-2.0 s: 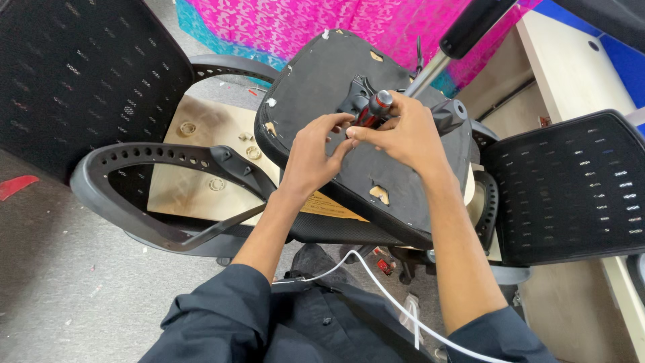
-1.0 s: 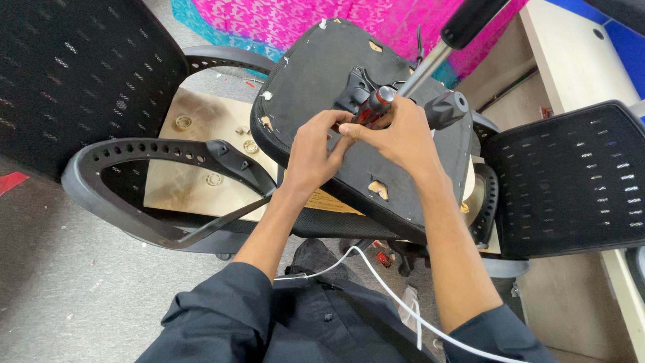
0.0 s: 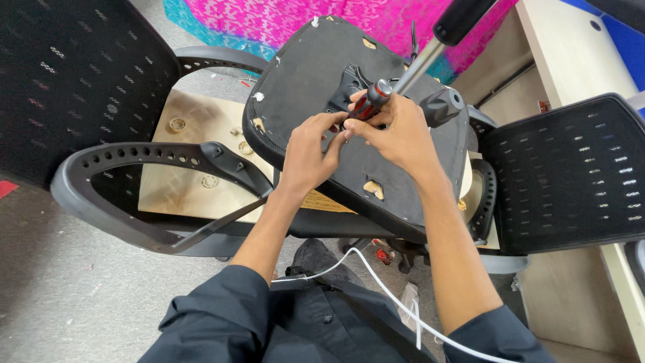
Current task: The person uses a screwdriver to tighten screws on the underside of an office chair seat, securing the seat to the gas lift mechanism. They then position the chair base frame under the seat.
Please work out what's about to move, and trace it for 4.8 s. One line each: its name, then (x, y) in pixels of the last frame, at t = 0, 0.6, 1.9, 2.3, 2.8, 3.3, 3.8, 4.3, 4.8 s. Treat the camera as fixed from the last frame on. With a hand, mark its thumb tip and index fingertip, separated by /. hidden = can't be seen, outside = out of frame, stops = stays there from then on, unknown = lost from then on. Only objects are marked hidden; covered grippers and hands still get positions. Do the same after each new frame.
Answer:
right hand: (347, 125)/(357, 102) (343, 129)/(360, 110) (342, 131)/(362, 112) (344, 129)/(353, 106) (342, 134)/(361, 113) (347, 133)/(367, 113) (347, 131)/(354, 110) (353, 134)/(355, 108) (345, 137)/(354, 113)

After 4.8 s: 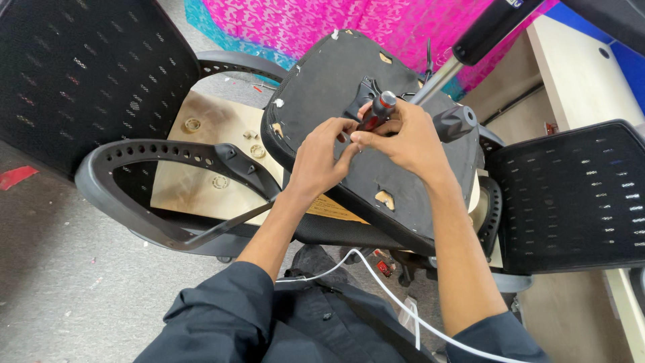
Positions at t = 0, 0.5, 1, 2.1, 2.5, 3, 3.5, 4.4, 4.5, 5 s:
left hand: (358, 146)/(354, 126) (362, 145)/(351, 130) (361, 147)/(352, 123) (356, 138)/(353, 123) (356, 146)/(350, 125) (362, 149)/(355, 124) (354, 143)/(359, 124) (359, 147)/(353, 125) (358, 144)/(355, 126) (349, 133)/(356, 115)

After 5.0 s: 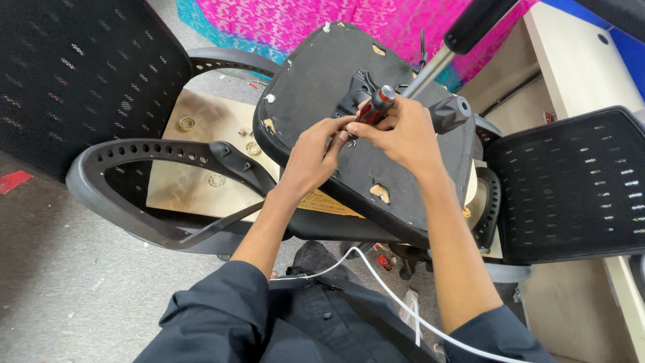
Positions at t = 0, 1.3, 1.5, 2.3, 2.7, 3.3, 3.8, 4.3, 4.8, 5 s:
left hand: (346, 133)/(353, 116) (358, 143)/(352, 127) (353, 139)/(355, 119) (353, 140)/(356, 115) (359, 144)/(352, 113) (354, 142)/(355, 115) (357, 144)/(354, 127) (360, 148)/(351, 126) (352, 140)/(357, 105) (359, 148)/(352, 114)
right hand: (353, 130)/(366, 116) (355, 132)/(367, 107) (357, 131)/(361, 104) (359, 132)/(363, 103) (351, 134)/(375, 115) (353, 131)/(364, 111) (353, 132)/(364, 109) (347, 134)/(369, 125) (358, 132)/(365, 114) (350, 134)/(367, 121)

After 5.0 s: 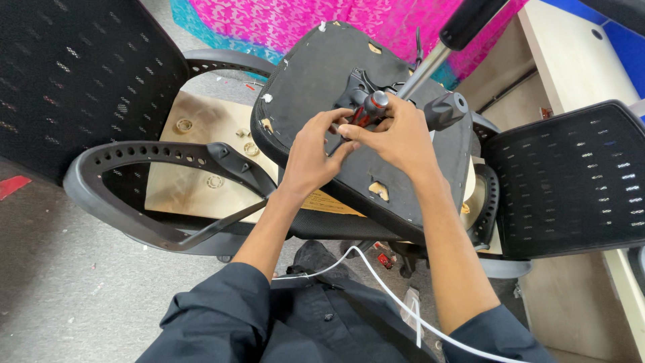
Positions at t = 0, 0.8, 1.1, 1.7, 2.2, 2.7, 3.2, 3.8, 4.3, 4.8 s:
red and black screwdriver: (360, 120) (351, 119) (346, 117) (351, 111) (355, 116) (360, 116) (357, 118) (357, 117) (358, 114) (357, 121)
left hand: (355, 147)/(347, 113) (349, 144)/(340, 111) (345, 142)/(338, 99) (342, 139)/(342, 96) (354, 143)/(341, 99) (355, 149)/(339, 98) (354, 145)/(340, 102) (355, 147)/(337, 95) (351, 145)/(350, 97) (355, 143)/(347, 99)
right hand: (345, 132)/(362, 119) (340, 133)/(357, 106) (344, 129)/(355, 99) (350, 128)/(357, 90) (343, 130)/(363, 105) (347, 132)/(362, 111) (342, 131)/(354, 116) (344, 134)/(356, 111) (349, 129)/(357, 100) (344, 138)/(360, 112)

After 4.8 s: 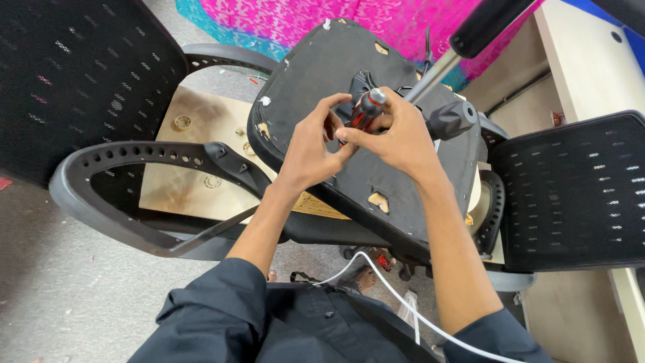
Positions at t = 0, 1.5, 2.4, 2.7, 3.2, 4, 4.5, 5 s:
red and black screwdriver: (358, 120) (358, 115) (348, 110) (352, 114) (356, 111) (355, 118) (357, 118) (364, 119)
left hand: (355, 142)/(348, 97) (352, 140)/(338, 96) (344, 135)/(336, 92) (353, 140)/(336, 92) (348, 138)/(336, 91) (356, 146)/(339, 95) (350, 144)/(343, 99) (355, 144)/(346, 98)
right hand: (344, 138)/(361, 110) (351, 128)/(358, 96) (348, 126)/(362, 89) (343, 126)/(362, 100) (349, 125)/(360, 94) (341, 132)/(363, 114) (345, 130)/(354, 108) (339, 126)/(366, 116)

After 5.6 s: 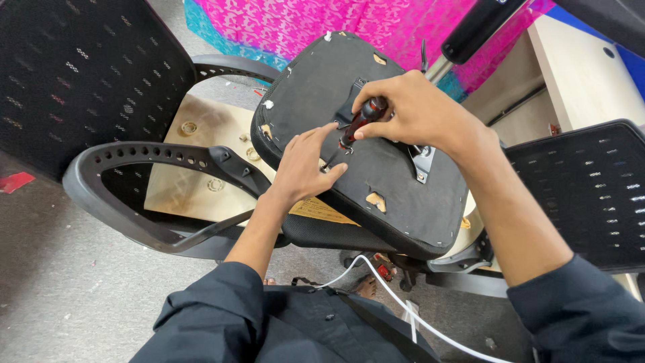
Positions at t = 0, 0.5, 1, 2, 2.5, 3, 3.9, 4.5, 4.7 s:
left hand: (342, 170)/(333, 125) (331, 171)/(326, 155) (331, 172)/(321, 167) (330, 173)/(323, 170) (330, 174)/(323, 170) (331, 181)/(325, 164) (337, 180)/(324, 145) stops
right hand: (357, 137)/(356, 111) (354, 124)/(379, 135) (350, 134)/(352, 114) (351, 122)/(365, 116) (359, 137)/(363, 127) (355, 125)/(368, 131) (355, 124)/(364, 133) (375, 134)/(357, 115) (363, 132)/(359, 121)

